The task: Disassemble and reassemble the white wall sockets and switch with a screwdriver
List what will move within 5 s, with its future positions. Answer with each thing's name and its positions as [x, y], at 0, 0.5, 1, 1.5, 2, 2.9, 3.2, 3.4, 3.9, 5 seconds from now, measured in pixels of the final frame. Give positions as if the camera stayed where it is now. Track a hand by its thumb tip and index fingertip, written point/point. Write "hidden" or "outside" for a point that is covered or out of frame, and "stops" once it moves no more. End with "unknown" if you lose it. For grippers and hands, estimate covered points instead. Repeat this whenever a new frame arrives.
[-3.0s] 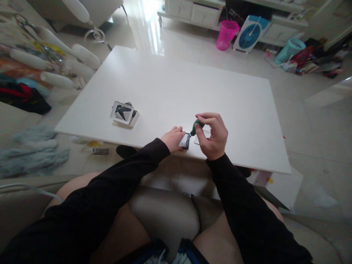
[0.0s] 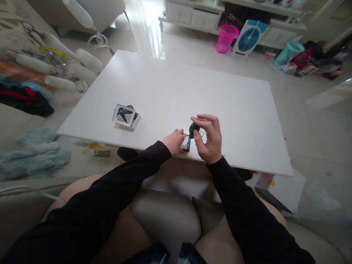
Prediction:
green-handled screwdriver: [193, 131] [193, 131] [195, 130] [196, 131] [195, 132] [199, 132] [199, 132] [197, 132] [198, 130] [219, 122]
right hand: [196, 132]/[192, 123] [196, 132]/[197, 129] [194, 131]/[199, 132] [195, 132]/[200, 132] [197, 135]/[199, 131] [196, 133]/[202, 131] [196, 132]/[203, 132] [195, 135]/[199, 131] [197, 134]/[202, 130] [225, 120]/[231, 110]

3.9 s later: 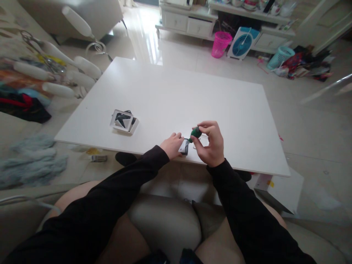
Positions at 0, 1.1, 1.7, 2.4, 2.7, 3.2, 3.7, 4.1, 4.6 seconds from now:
green-handled screwdriver: [195, 134] [215, 126] [213, 127] [227, 125] [228, 127] [221, 129] [218, 129] stops
white wall socket with dark rim: [183, 147] [183, 147] [183, 147] [189, 146] [195, 146] stops
small metal screw: hidden [199, 140] [199, 140] [199, 137] [200, 139] [193, 141] stops
left hand: [181, 156]/[183, 144] [181, 157]/[183, 144] [181, 157]/[185, 143] [183, 156]/[189, 140] [192, 154]/[194, 134] [194, 144]/[195, 147] stops
right hand: [194, 138]/[198, 134] [220, 123]/[226, 114] [216, 126]/[220, 117] [235, 123]/[248, 109] [236, 124]/[250, 109] [229, 125]/[242, 110] [225, 126]/[235, 112] [226, 125]/[236, 112] [219, 125]/[236, 108]

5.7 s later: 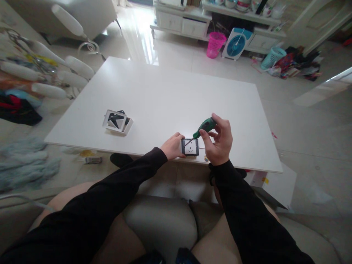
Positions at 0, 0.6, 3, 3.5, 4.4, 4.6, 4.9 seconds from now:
green-handled screwdriver: [200, 131] [197, 132] [187, 134] stops
right hand: [202, 132]/[211, 114] [197, 135]/[202, 119] [190, 137]/[188, 121] [191, 136]/[190, 120] [187, 138]/[192, 125] [189, 136]/[189, 126] [192, 134]/[189, 125]

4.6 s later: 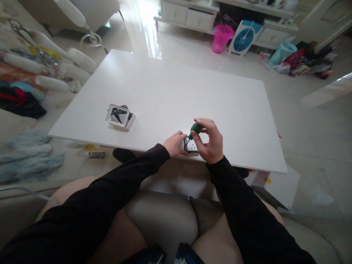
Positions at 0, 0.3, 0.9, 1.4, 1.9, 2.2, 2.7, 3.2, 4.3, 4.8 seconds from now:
right hand: [194, 133]/[195, 122] [198, 131]/[195, 121] [197, 128]/[200, 124] [198, 128]/[197, 125] [194, 127]/[200, 127] [192, 127]/[199, 124] [194, 130]/[199, 124] [193, 133]/[197, 128] [193, 125]/[200, 127] [193, 125]/[195, 124]

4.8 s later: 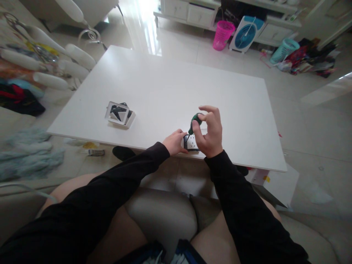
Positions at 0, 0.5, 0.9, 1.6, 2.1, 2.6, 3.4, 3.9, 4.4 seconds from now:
right hand: [193, 123]/[196, 122] [196, 120]/[198, 121] [194, 120]/[196, 119] [194, 122]/[195, 119] [194, 122]/[196, 121] [200, 120]/[201, 122] [196, 123]/[194, 118] [192, 124]/[196, 123] [195, 125]/[199, 124]

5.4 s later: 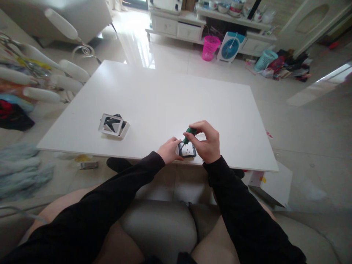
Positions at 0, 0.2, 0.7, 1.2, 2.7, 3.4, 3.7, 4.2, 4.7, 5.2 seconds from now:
green-handled screwdriver: [189, 136] [190, 135] [186, 135] [194, 132] [208, 154] [196, 149] [196, 144] [193, 145] [196, 141] [193, 144]
white wall socket with dark rim: [187, 150] [187, 149] [186, 150] [186, 149] [174, 147] [174, 147] [174, 147] [174, 147] [174, 147] [177, 148]
white square socket cover frame: [197, 144] [197, 144] [197, 144] [197, 144] [186, 137] [181, 136] [180, 146] [179, 158] [180, 144] [180, 146]
left hand: [183, 160]/[183, 145] [183, 160]/[183, 145] [183, 160]/[184, 144] [184, 160]/[183, 145] [183, 154]/[183, 126] [187, 146]/[177, 129] [179, 154]/[186, 126] [176, 161]/[190, 144] [181, 154]/[179, 137] [175, 155]/[180, 137]
right hand: [185, 132]/[190, 130] [186, 131]/[192, 130] [186, 135]/[189, 130] [196, 127]/[203, 120] [198, 140]/[200, 140] [183, 140]/[184, 140] [185, 147]/[185, 145] [181, 151]/[184, 149] [185, 145]/[188, 139] [186, 147]/[188, 143]

